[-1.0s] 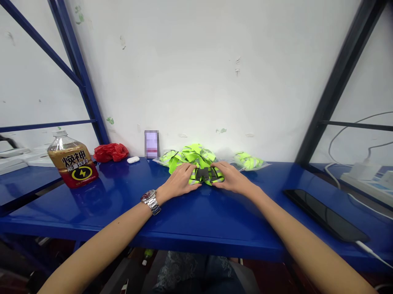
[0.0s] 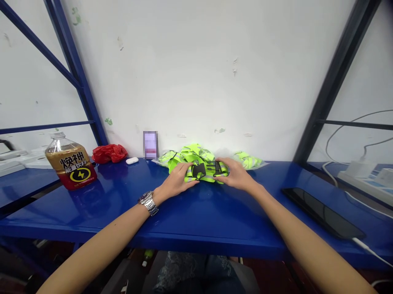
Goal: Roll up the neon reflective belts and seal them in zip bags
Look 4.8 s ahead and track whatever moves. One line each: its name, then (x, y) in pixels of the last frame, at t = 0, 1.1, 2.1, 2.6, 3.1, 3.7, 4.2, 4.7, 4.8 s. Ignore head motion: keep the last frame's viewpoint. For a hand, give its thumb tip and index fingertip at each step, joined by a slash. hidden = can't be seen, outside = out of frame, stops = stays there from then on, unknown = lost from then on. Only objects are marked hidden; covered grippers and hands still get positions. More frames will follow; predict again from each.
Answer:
left hand: (198, 181)/(196, 164) (200, 186)/(199, 170) (207, 175)/(208, 172) (198, 153)/(197, 155) (199, 152)/(196, 153) (214, 167)/(216, 171) (215, 161)/(214, 159) (204, 158)/(218, 171) (207, 159)/(224, 177)
right hand: (215, 177)/(214, 161) (213, 182)/(209, 159) (209, 177)/(210, 165) (205, 177)/(200, 170) unknown

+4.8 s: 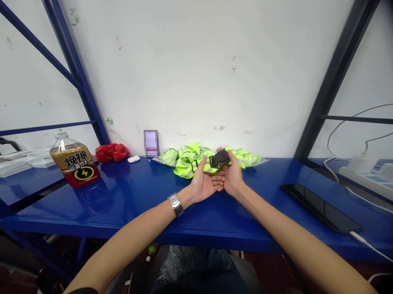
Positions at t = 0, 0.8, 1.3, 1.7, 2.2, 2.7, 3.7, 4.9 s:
neon reflective belt with black buckle: (201, 161) (201, 161) (204, 162) (201, 163) (200, 169) (200, 170) (198, 170) (198, 174)
left hand: (205, 156)/(223, 174) (203, 148)/(203, 146) (204, 157)/(204, 152) (196, 174)/(200, 172) (191, 190)/(200, 189) (193, 188)/(195, 188) unknown
right hand: (229, 150)/(219, 150) (220, 154)/(216, 152) (223, 152)/(228, 148) (215, 170)/(209, 163) (214, 188)/(206, 185) (214, 188)/(206, 183) (196, 205)/(199, 193) (205, 198)/(197, 177)

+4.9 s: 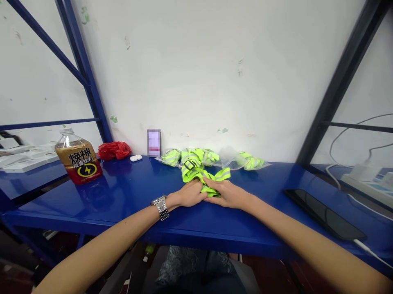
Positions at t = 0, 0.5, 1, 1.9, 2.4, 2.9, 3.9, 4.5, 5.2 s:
left hand: (206, 193)/(209, 190) (207, 196)/(204, 191) (204, 189)/(205, 187) (200, 186)/(198, 191) (209, 196)/(206, 186) (206, 200)/(208, 188) (195, 187)/(200, 189) (200, 179)/(201, 183) (201, 182)/(202, 183)
right hand: (208, 200)/(201, 178) (210, 195)/(206, 187) (210, 187)/(207, 184) (212, 183)/(210, 189) (210, 182)/(209, 181) (207, 203)/(206, 187) (214, 197)/(214, 188) (213, 184)/(217, 190) (211, 195)/(207, 184)

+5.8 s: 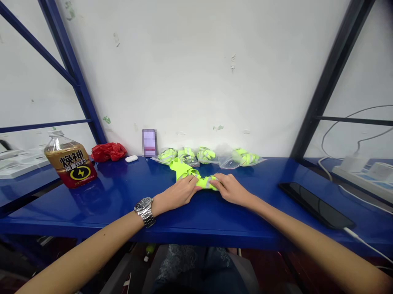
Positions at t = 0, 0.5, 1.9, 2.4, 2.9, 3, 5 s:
neon reflective belt with black buckle: (198, 178) (202, 181) (204, 185) (201, 180) (200, 178) (200, 178) (203, 160)
left hand: (201, 189)/(198, 189) (200, 177)/(196, 179) (204, 179)/(198, 184) (204, 171)/(201, 176) (203, 169)/(202, 174) (204, 175)/(203, 174) (203, 151)/(203, 143)
right hand: (210, 181)/(212, 187) (207, 170)/(211, 179) (207, 175)/(213, 185) (208, 173)/(211, 171) (203, 190)/(205, 174) (202, 187)/(205, 175) unknown

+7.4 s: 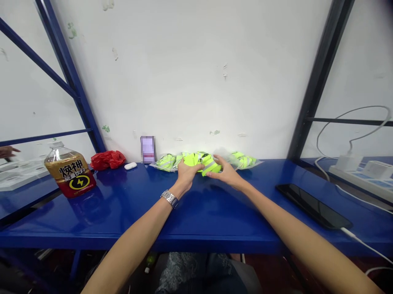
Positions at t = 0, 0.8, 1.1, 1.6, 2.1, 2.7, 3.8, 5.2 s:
neon reflective belt with black buckle: (202, 163) (211, 170) (212, 168) (232, 154) (245, 147) (231, 157) (223, 164) (214, 172)
clear zip bag: (225, 156) (225, 156) (225, 156) (225, 166) (236, 179) (197, 170) (195, 168) (191, 171)
left hand: (206, 165)/(197, 158) (215, 173)/(211, 167) (212, 165)/(212, 160) (220, 168)/(219, 163) (234, 198)/(239, 196) (215, 176)/(209, 165) (205, 183)/(203, 153) (205, 178)/(205, 158)
right hand: (208, 174)/(212, 155) (211, 179)/(210, 167) (212, 176)/(212, 166) (230, 157)/(234, 149) (243, 148)/(246, 140) (227, 160)/(231, 152) (221, 167)/(223, 161) (212, 176)/(210, 167)

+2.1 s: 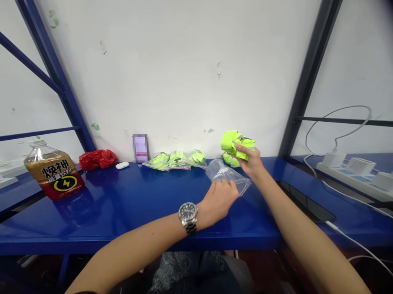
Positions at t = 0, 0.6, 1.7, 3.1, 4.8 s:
neon reflective belt with black buckle: (238, 145) (224, 156) (217, 163) (207, 171) (201, 175)
clear zip bag: (228, 177) (187, 170) (186, 167) (180, 170) (183, 173)
left hand: (227, 196)/(231, 194) (208, 175)/(202, 163) (199, 181)/(196, 151) (198, 177)/(198, 156) (201, 184)/(202, 167)
right hand: (235, 146)/(239, 139) (220, 158)/(224, 151) (214, 165)/(216, 159) (205, 175)/(203, 166) (195, 179)/(198, 174)

